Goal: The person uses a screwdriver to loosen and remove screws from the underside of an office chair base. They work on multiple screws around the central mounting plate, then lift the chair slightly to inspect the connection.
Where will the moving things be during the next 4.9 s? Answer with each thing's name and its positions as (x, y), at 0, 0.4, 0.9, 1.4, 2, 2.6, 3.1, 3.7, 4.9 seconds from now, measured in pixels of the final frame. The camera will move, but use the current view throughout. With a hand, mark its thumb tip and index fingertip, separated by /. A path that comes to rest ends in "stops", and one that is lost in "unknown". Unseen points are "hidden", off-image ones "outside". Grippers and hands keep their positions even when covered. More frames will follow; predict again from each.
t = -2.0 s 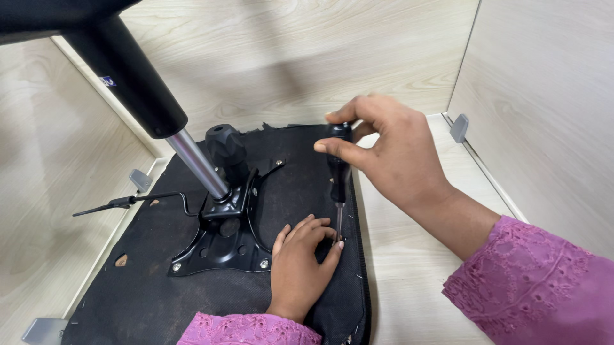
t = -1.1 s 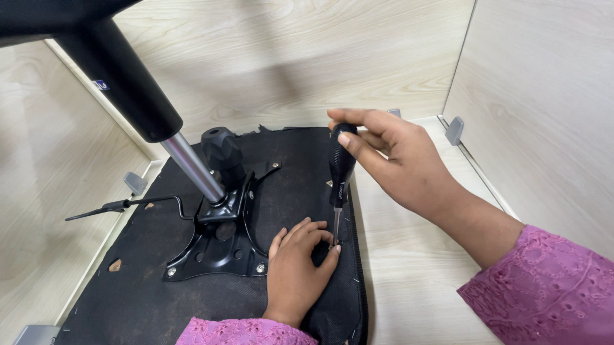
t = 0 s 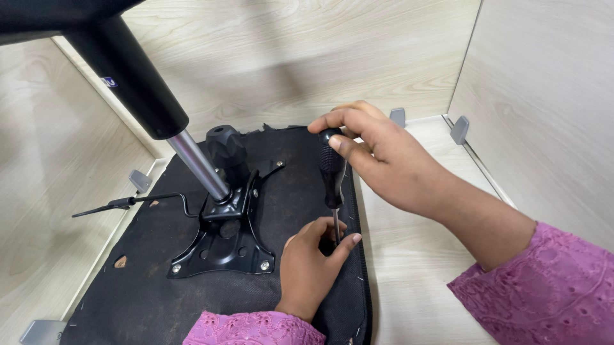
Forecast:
black-handled screwdriver: (333, 184) (330, 188) (321, 189) (323, 189) (339, 191) (333, 192) (335, 183) (330, 189) (330, 178)
left hand: (356, 240)/(339, 237) (363, 199)/(320, 176) (345, 191)/(318, 176) (341, 199)/(330, 182) (388, 190)/(364, 191) (363, 183)/(351, 166) (382, 179)/(358, 167) (359, 176)/(351, 180) (360, 166)/(348, 153)
right hand: (334, 142)/(314, 134) (327, 150)/(312, 136) (327, 159)/(302, 146) (324, 159)/(303, 144) (335, 151)/(308, 157) (316, 163)/(303, 159) (334, 149)/(299, 137) (313, 175)/(302, 141) (317, 158)/(313, 128)

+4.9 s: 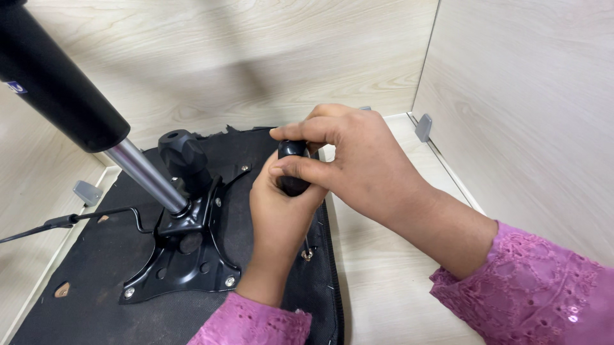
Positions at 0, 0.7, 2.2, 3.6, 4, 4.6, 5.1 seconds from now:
black-handled screwdriver: (295, 187) (287, 181) (293, 168) (298, 194) (284, 193) (288, 189) (308, 171)
left hand: (327, 172)/(314, 158) (321, 162)/(317, 169) (326, 171)/(316, 164) (328, 189)/(301, 162) (307, 191)/(288, 165) (309, 194)/(292, 161) (313, 235)/(306, 227)
right hand: (278, 167)/(273, 134) (287, 163)/(254, 143) (270, 187)/(257, 166) (294, 176)/(253, 166) (282, 178)/(257, 163) (290, 179)/(270, 162) (301, 183)/(283, 133)

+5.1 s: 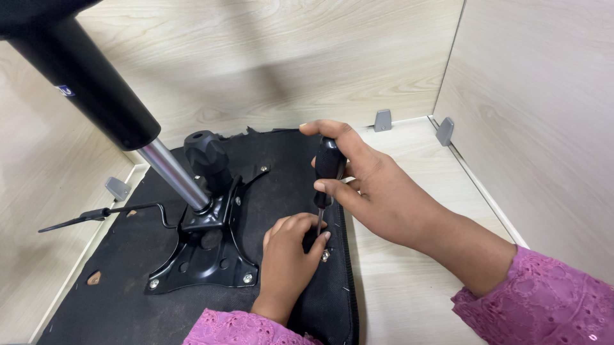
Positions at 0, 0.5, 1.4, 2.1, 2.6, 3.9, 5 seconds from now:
black-handled screwdriver: (326, 173) (328, 193) (330, 174) (319, 193) (314, 197) (325, 186) (321, 200)
left hand: (328, 236)/(322, 229) (324, 239)/(319, 232) (325, 244)/(324, 232) (325, 260)/(329, 255) (329, 254)/(327, 242) stops
right hand: (320, 185)/(304, 136) (321, 183)/(305, 131) (324, 181)/(311, 136) (305, 203)/(294, 154) (298, 206)/(284, 157) (300, 198)/(302, 145) (300, 169)/(313, 154)

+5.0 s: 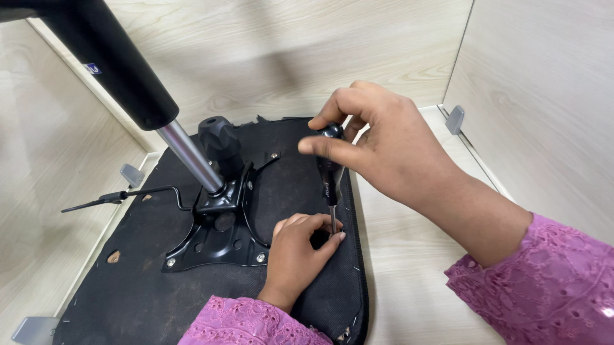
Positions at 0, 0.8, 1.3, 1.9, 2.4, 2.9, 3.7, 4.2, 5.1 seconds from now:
black-handled screwdriver: (331, 180) (325, 179) (336, 179) (337, 182) (336, 183) (337, 183) (341, 185) (329, 186) (313, 193)
right hand: (310, 149)/(324, 135) (324, 151)/(308, 127) (323, 147)/(336, 124) (315, 153)/(319, 134) (319, 158)/(312, 136) (325, 154)/(313, 137) (326, 158)/(325, 137) (314, 169)/(316, 138) (280, 165)/(281, 155)

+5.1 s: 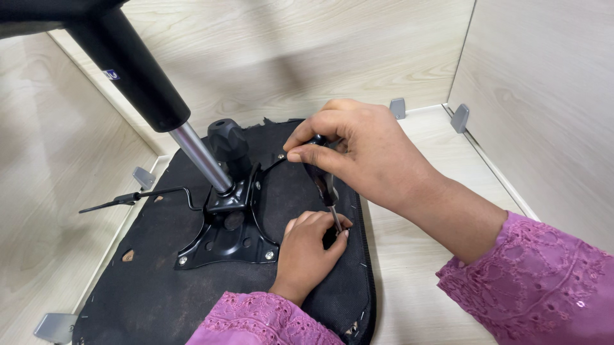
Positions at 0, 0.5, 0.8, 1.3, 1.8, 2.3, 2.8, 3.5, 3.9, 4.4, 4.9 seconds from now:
black-handled screwdriver: (324, 185) (333, 177) (342, 174) (341, 173) (335, 178) (334, 179) (343, 178) (423, 272) (384, 227) (362, 170) (301, 148)
left hand: (345, 233)/(347, 226) (344, 232)/(346, 224) (346, 235)/(346, 225) (345, 234)/(346, 226) (344, 234)/(345, 226) (344, 234)/(347, 226) (344, 234)/(346, 226) (341, 231)/(345, 227) (341, 228)/(344, 223) (290, 192)/(303, 185) (247, 180)/(264, 169)
right hand: (292, 158)/(293, 150) (325, 136)/(301, 104) (329, 150)/(334, 134) (319, 141)/(314, 128) (315, 161)/(301, 127) (317, 156)/(309, 133) (328, 157)/(319, 121) (394, 290)/(357, 234) (389, 238)/(381, 227) (353, 172)/(345, 176) (305, 164)/(291, 140)

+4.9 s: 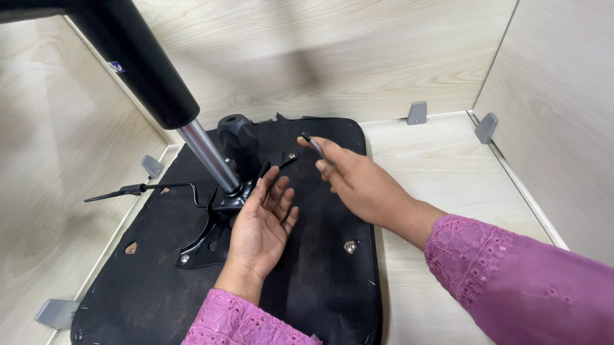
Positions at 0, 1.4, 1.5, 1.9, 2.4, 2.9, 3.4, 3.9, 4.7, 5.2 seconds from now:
black-handled screwdriver: (319, 151) (321, 189) (323, 192) (326, 189) (325, 179) stops
left hand: (259, 181)/(278, 170) (271, 195)/(218, 173) (271, 195)/(218, 174) (272, 190)/(219, 177) (270, 190)/(219, 178) (262, 177)/(223, 179) (249, 178)/(222, 178) (286, 188)/(259, 159) (305, 188)/(305, 178) (306, 189)/(304, 174)
right hand: (322, 169)/(308, 142) (334, 198)/(310, 184) (338, 202)/(312, 186) (337, 197)/(312, 184) (335, 183)/(328, 170) (333, 191)/(336, 176) (332, 192)/(337, 173) (333, 193)/(337, 175) (331, 190)/(337, 177) (331, 181)/(337, 174)

